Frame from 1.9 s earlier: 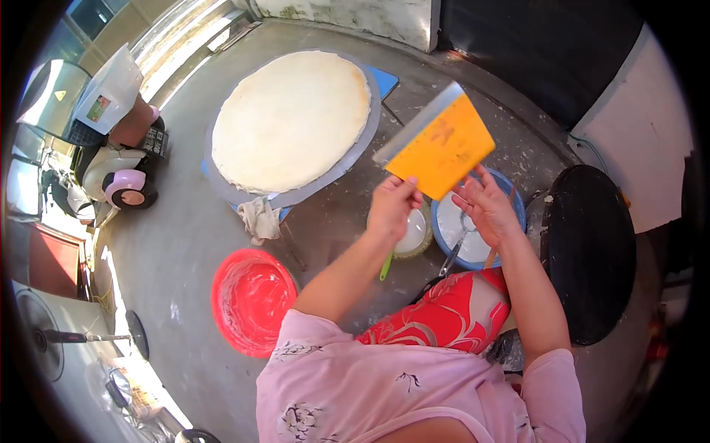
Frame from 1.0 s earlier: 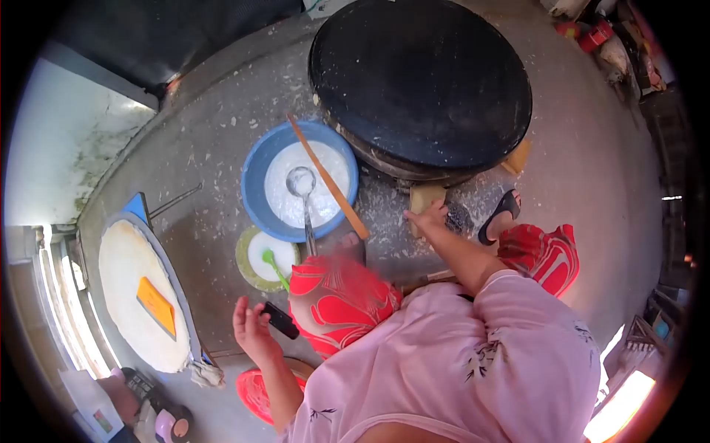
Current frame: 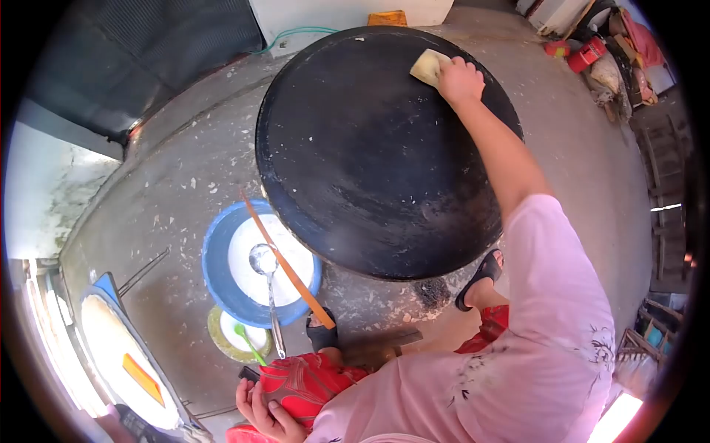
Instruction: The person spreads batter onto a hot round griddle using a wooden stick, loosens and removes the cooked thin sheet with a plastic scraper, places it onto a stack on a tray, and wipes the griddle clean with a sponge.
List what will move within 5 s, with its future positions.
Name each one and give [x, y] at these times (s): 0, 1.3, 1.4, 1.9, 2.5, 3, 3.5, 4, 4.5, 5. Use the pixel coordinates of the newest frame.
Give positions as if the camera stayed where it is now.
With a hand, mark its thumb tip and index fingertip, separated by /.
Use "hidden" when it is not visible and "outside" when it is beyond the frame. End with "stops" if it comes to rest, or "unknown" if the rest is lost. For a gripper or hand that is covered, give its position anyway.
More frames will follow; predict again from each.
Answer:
tan sponge: [429, 68] [334, 33] [282, 62] [374, 335] [402, 287] stops
long wooden stick: [286, 266] [286, 266] [286, 266] [286, 266] [286, 266] [275, 280] [256, 342] [256, 338] [315, 311] [364, 289]
left hand: [273, 402]/[260, 384] [259, 390]/[247, 374] [260, 390]/[247, 373] [278, 423]/[262, 409] [271, 433]/[254, 422] [242, 418]/[225, 408] [267, 361]/[260, 361] [263, 365]/[269, 364] [265, 328]/[279, 326] [270, 333]/[267, 330]
right hand: [443, 74]/[443, 68] [339, 32]/[352, 33] [297, 71]/[301, 60] [393, 343]/[378, 332] [356, 319]/[366, 294] [315, 337]/[314, 330] [272, 355]/[263, 347] [272, 344]/[264, 335] [390, 346]/[394, 343] [439, 340]/[441, 337]

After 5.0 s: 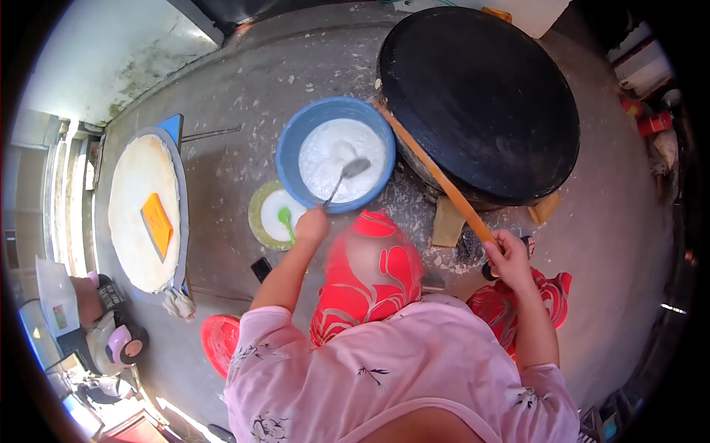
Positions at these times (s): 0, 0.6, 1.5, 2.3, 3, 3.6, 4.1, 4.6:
long wooden stick: [438, 177] [429, 180] [436, 170] [452, 176] [446, 188] [448, 155] [472, 106] [452, 92]
metal ladle: [338, 184] [335, 178] [349, 189] [277, 164] [327, 198] [298, 103] [395, 79] [391, 82]
left hand: [322, 211]/[319, 209] [322, 201]/[319, 205] [340, 199]/[349, 204] [262, 216]/[281, 211] [321, 213]/[333, 215] [282, 144]/[314, 138] [408, 96]/[414, 96] [416, 112]/[408, 102]
right hand: [486, 245]/[487, 245] [488, 249]/[490, 247] [488, 245]/[488, 242] [497, 252]/[497, 242] [489, 257]/[489, 247] [492, 229]/[492, 222] [514, 176]/[517, 148] [498, 154]/[495, 130]

